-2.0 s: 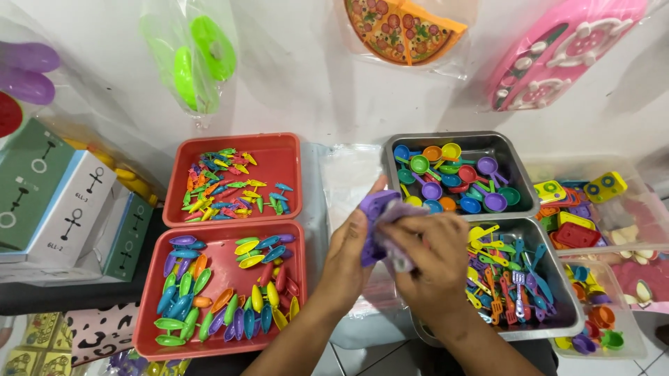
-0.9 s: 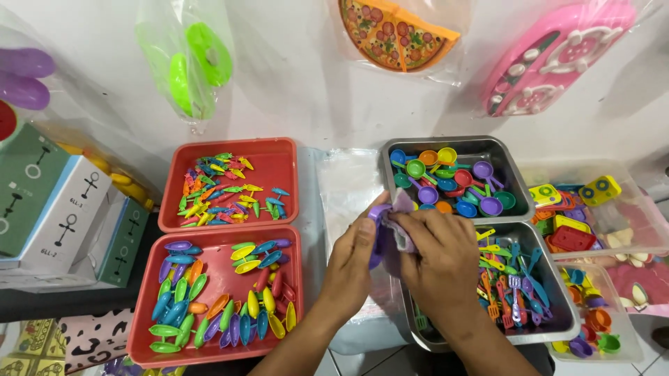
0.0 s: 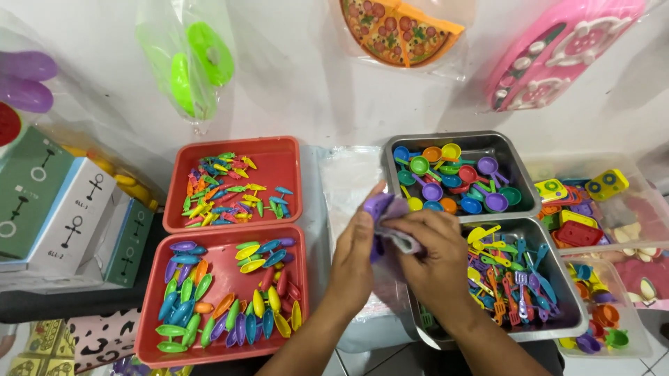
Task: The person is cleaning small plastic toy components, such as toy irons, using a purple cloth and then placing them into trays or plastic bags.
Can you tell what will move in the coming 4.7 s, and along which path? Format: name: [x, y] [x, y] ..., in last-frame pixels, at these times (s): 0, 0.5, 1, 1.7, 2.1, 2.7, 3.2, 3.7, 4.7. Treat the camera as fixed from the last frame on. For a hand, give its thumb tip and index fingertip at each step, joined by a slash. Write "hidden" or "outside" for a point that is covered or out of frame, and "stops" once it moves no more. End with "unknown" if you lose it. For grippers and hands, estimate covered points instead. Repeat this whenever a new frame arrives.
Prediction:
purple toy stove: [376, 217] [363, 212] [365, 216] [374, 215] [385, 211] [360, 209] [342, 205] [344, 201] [375, 241]
purple cloth: [397, 232] [384, 242] [404, 236] [398, 255] [393, 254] [430, 215] [370, 237] [362, 250] [459, 186]
left hand: [365, 216]/[384, 185] [339, 206]/[364, 170] [342, 205]/[366, 169] [361, 216]/[381, 178] [369, 218]/[393, 186] [380, 214]/[361, 190] [357, 213]/[356, 174] [332, 206]/[358, 167] [392, 246]/[395, 226]
right hand: [390, 244]/[382, 226] [385, 261]/[367, 238] [409, 241]/[405, 220] [397, 255]/[394, 233] [386, 251]/[386, 231] [470, 186]/[450, 190] [364, 267]/[374, 217] [365, 267]/[359, 225] [468, 185]/[480, 181]

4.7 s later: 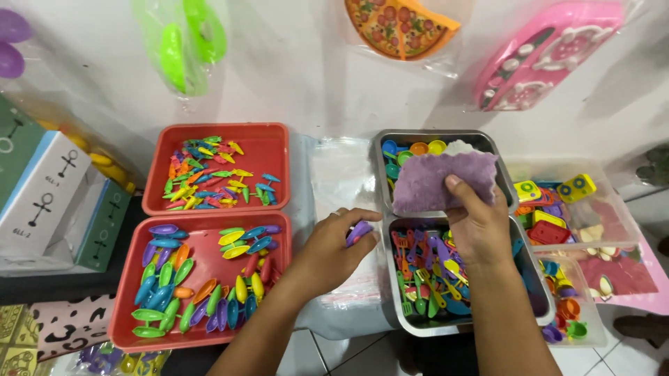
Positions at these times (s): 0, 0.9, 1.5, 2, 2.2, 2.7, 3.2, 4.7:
purple toy stove: [359, 232] hidden hidden hidden [342, 247] hidden hidden [343, 222]
purple cloth: [441, 180] [388, 218] [361, 230] [367, 224] [369, 226] [380, 222] [371, 227] [447, 192]
left hand: [375, 237]/[379, 218] [385, 229]/[375, 208] [377, 228]/[369, 210] [355, 201]/[360, 211] [356, 201]/[363, 209] [381, 217]/[379, 213] [376, 237]/[377, 203] [345, 243]/[328, 213]
right hand: [449, 179]/[461, 175] [399, 235]/[410, 209] [375, 235]/[388, 211] [383, 216]/[380, 212] [387, 221]/[389, 216] [396, 207]/[398, 203] [386, 219]/[388, 206] [457, 172]/[459, 180]

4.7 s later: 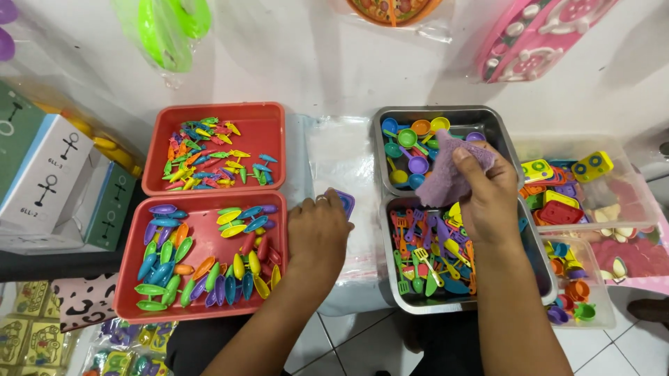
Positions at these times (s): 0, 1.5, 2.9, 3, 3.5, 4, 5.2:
purple toy stove: [344, 205] [359, 201] [357, 181] [358, 181] [349, 187] [339, 184] [379, 198]
purple cloth: [450, 172] [380, 189] [372, 205] [368, 205] [370, 200] [352, 225] [401, 209]
left hand: [347, 226]/[329, 196] [339, 175]/[377, 206] [332, 172]/[369, 157] [334, 173]/[363, 148] [312, 165]/[356, 145] [299, 171]/[338, 141] [355, 191]/[384, 157]
right hand: [460, 151]/[462, 160] [372, 201]/[364, 182] [370, 208]/[358, 199] [369, 211]/[353, 201] [363, 203]/[358, 196] [361, 246]/[343, 217] [398, 193]/[397, 182]

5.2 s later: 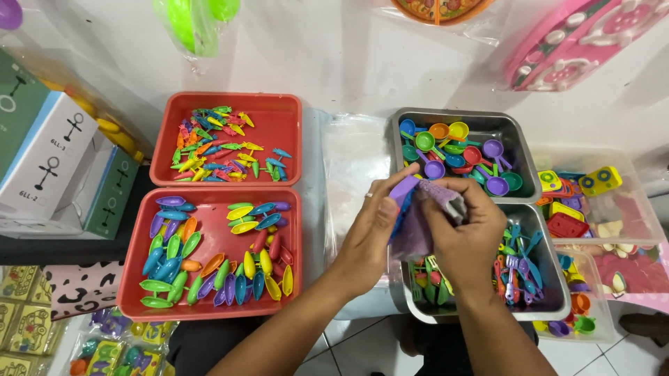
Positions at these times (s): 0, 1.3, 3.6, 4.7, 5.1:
purple toy stove: [401, 204] [334, 185] [344, 196] stops
purple cloth: [426, 217] [366, 198] hidden [384, 185] [394, 171]
small orange toy pot: hidden hidden [607, 303] [402, 174] [401, 191]
left hand: [390, 198]/[417, 162] [299, 160]/[367, 150] unknown
right hand: [424, 201]/[425, 189] [355, 259]/[343, 236] [590, 288]/[600, 292] [384, 192]/[402, 162] [385, 196]/[401, 177]

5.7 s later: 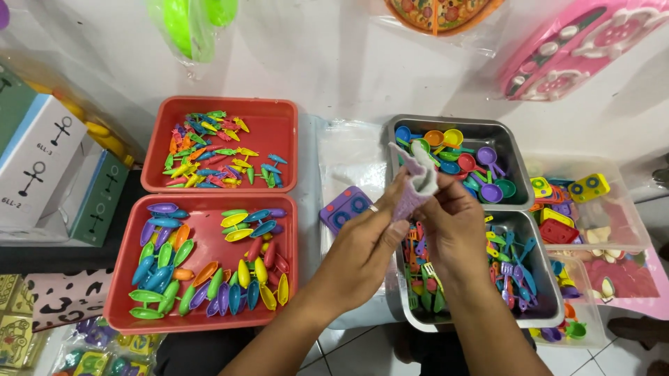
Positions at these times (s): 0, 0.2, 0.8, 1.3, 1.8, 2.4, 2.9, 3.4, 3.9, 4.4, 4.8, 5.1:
purple cloth: [414, 186] [417, 183] [404, 210] [392, 205] [391, 209] [377, 216] [376, 206] [377, 200] [374, 189] [367, 199] stops
small orange toy pot: [418, 196] [423, 192] [440, 180] [420, 182] [419, 198] [402, 198] [399, 196] [399, 187] [402, 198] [386, 216] [407, 196] [401, 212]
left hand: [402, 218]/[414, 177] [403, 222]/[412, 175] [397, 211]/[414, 240] [380, 207]/[389, 239] [390, 214]/[398, 239] [362, 197]/[392, 205] [370, 202]/[388, 232] [364, 188]/[381, 222] [350, 192]/[382, 184] [363, 196]/[376, 205] [385, 207]/[383, 201] [379, 207]/[383, 202]
right hand: [412, 193]/[422, 178] [419, 195]/[422, 179] [431, 194]/[458, 172] [403, 203]/[426, 165] [399, 215]/[416, 180] [393, 212]/[407, 176] [387, 208]/[407, 175] [388, 202]/[405, 172] [392, 215]/[407, 178] [380, 229]/[389, 199] [401, 218]/[413, 178] [405, 227]/[400, 188]

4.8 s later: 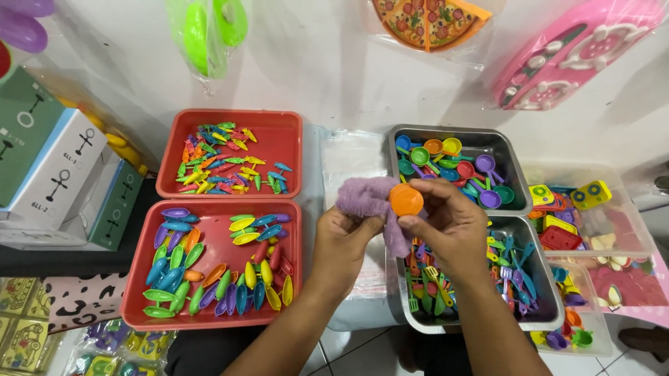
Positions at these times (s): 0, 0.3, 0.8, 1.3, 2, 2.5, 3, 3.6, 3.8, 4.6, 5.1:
purple cloth: [372, 206] [372, 204] [366, 202] [375, 207] [375, 225] [376, 216] [332, 182] [305, 179] [309, 176] [318, 182] [323, 182]
small orange toy pot: [406, 201] [399, 216] [397, 204] [401, 224] [398, 236] [399, 227] [385, 211] [353, 217] [349, 222] stops
left hand: [384, 211]/[383, 206] [379, 212]/[383, 207] [380, 213]/[376, 204] [378, 214]/[384, 210] [374, 208]/[382, 215] [380, 210]/[379, 203] [333, 183]/[336, 178] [318, 175]/[316, 163] [322, 177]/[319, 164] [296, 166]/[317, 174] [308, 172]/[324, 177]
right hand: [400, 221]/[411, 184] [403, 230]/[398, 193] [397, 223]/[401, 189] [396, 236]/[393, 204] [392, 250]/[391, 218] [390, 241]/[391, 210] [387, 224]/[387, 189] [366, 226]/[373, 216] [364, 231]/[365, 222] [447, 178]/[444, 169] [435, 176]/[437, 163]

